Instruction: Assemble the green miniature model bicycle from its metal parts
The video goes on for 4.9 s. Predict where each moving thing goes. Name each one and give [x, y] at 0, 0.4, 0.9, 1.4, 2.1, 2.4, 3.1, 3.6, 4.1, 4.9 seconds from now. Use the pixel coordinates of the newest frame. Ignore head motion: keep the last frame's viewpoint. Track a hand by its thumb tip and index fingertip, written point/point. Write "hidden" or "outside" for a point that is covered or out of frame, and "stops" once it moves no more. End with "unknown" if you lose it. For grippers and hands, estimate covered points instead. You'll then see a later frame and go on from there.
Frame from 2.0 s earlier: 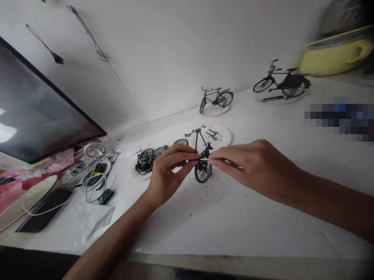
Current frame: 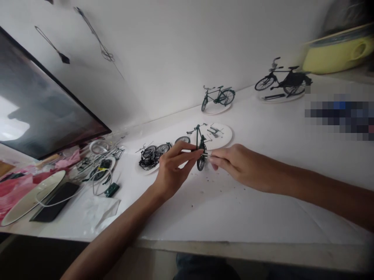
green model bicycle frame with rear wheel: [200, 151] [198, 150] [200, 159] [201, 159] [200, 161] [197, 162] [199, 169] [200, 169] [195, 158] [198, 165]
small black screwdriver: [213, 157] [216, 152] [221, 144] [223, 142] [221, 146] [221, 148] [221, 154] [222, 153] [224, 147] [248, 137]
left hand: [199, 156]/[205, 154] [199, 157]/[200, 144] [212, 171]/[207, 166] [203, 168]/[208, 156] [198, 160]/[201, 156] [195, 159]/[199, 156] [195, 161]/[199, 157] [202, 172]/[203, 162] [195, 161]/[198, 150] [192, 157]/[196, 152]
right hand: [209, 159]/[217, 171] [206, 154]/[224, 165] [204, 156]/[225, 156] [206, 156]/[229, 154] [206, 163]/[229, 157] [206, 161]/[231, 158] [205, 169]/[225, 165] [207, 169]/[220, 166] [211, 156]/[221, 156] [241, 129]/[243, 129]

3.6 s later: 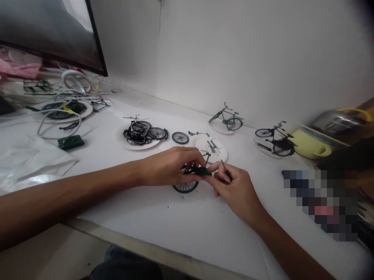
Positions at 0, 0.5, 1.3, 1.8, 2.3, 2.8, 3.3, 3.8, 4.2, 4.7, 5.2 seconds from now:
green model bicycle frame with rear wheel: [193, 173] [197, 161] [193, 168] [192, 171] [189, 176] stops
small black screwdriver: [227, 171] [233, 167] [241, 166] stops
green model bicycle front fork: [203, 134] [203, 134] [203, 134] [203, 134] [203, 134] [203, 134] [203, 134] [203, 134] [195, 132] [212, 136] [231, 141]
loose spoked model wheel: [180, 138] [180, 138] [180, 138] [180, 138] [180, 138] [180, 138] [177, 143] stops
left hand: [200, 179]/[204, 169] [198, 164]/[207, 155] [196, 159]/[197, 155] [194, 161]/[198, 160] [192, 161]/[189, 166] [178, 139]/[177, 140] [178, 147]/[182, 147] [176, 140]/[180, 143] [174, 134]/[177, 137] [177, 136]/[177, 139] [180, 140]/[178, 142]
right hand: [202, 177]/[216, 180] [214, 168]/[221, 172] [239, 156]/[239, 157] [208, 149]/[209, 142] [221, 153]/[219, 155] [224, 158]/[223, 154] [215, 163]/[212, 161] [215, 148]/[212, 146] [190, 133]/[189, 128] [215, 137]/[209, 137] [236, 140]/[231, 138]

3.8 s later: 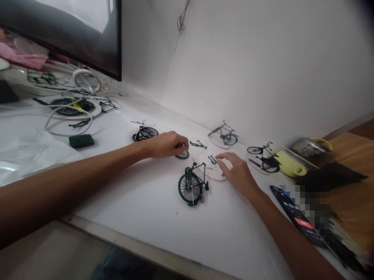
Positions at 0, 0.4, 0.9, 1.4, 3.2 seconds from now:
green model bicycle front fork: [199, 145] [197, 143] [213, 149] [228, 155] [223, 161]
right hand: [217, 160]/[215, 158] [193, 143]/[192, 138] [218, 150]/[212, 149] [235, 154]/[230, 152] [237, 166]/[237, 161]

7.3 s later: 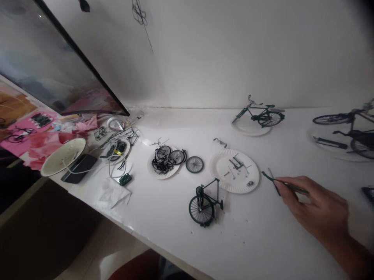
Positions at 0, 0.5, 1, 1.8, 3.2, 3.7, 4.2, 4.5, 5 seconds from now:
green model bicycle front fork: [278, 181] [266, 185] [269, 175] [268, 175] [243, 181] [235, 183] [230, 188] [232, 193] [225, 191]
right hand: [278, 182]/[276, 181] [262, 186]/[262, 183] [267, 181]/[265, 177] [270, 185]/[265, 184] [246, 183]/[242, 172] [245, 190]/[237, 175] [238, 195]/[229, 180] [234, 196]/[226, 185] [234, 193]/[230, 187]

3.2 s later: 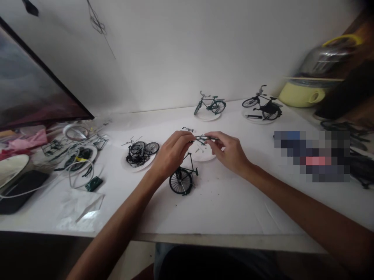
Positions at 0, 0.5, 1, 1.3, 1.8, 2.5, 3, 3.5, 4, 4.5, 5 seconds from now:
green model bicycle front fork: [205, 138] [200, 143] [197, 148] [199, 150] [194, 153] [195, 155] [195, 152] [196, 155] [192, 152] [191, 152] [194, 149]
left hand: [190, 145]/[196, 140] [190, 148]/[195, 148] [194, 150]/[195, 150] [198, 154]/[199, 151] [197, 155]/[199, 150] [199, 157]/[199, 152] [196, 154]/[196, 152] [198, 159]/[199, 153] [196, 153]/[199, 149] [196, 153]/[198, 149] [198, 156]/[199, 147]
right hand: [208, 142]/[204, 136] [208, 148]/[201, 140] [204, 153]/[196, 145] [201, 152]/[194, 147] [201, 153]/[198, 150] [200, 154]/[199, 154] [201, 154]/[201, 155] [202, 154]/[200, 155] [202, 152]/[200, 152] [201, 151]/[200, 151] [200, 148]/[200, 146]

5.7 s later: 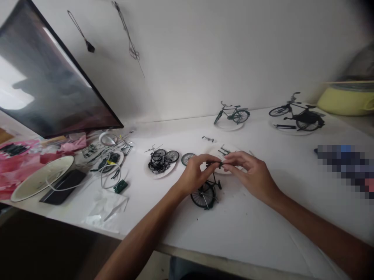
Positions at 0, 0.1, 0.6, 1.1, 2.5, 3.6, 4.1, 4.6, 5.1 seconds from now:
green model bicycle front fork: [216, 163] [215, 164] [217, 165] [218, 165] [207, 155] [179, 141] [182, 141] [212, 156] [210, 154]
left hand: [219, 164]/[222, 162] [219, 164]/[222, 163] [217, 170]/[223, 164] [215, 167]/[221, 164] [205, 158]/[205, 156] [178, 144]/[178, 149] [181, 144]/[181, 150] [209, 158]/[207, 164] [206, 155]/[204, 159]
right hand: [223, 164]/[224, 159] [223, 164]/[224, 160] [224, 166]/[224, 162] [223, 167]/[222, 161] [240, 154]/[237, 152] [244, 155]/[240, 153] [243, 158]/[236, 155] [231, 162]/[231, 149] [265, 151]/[257, 148]

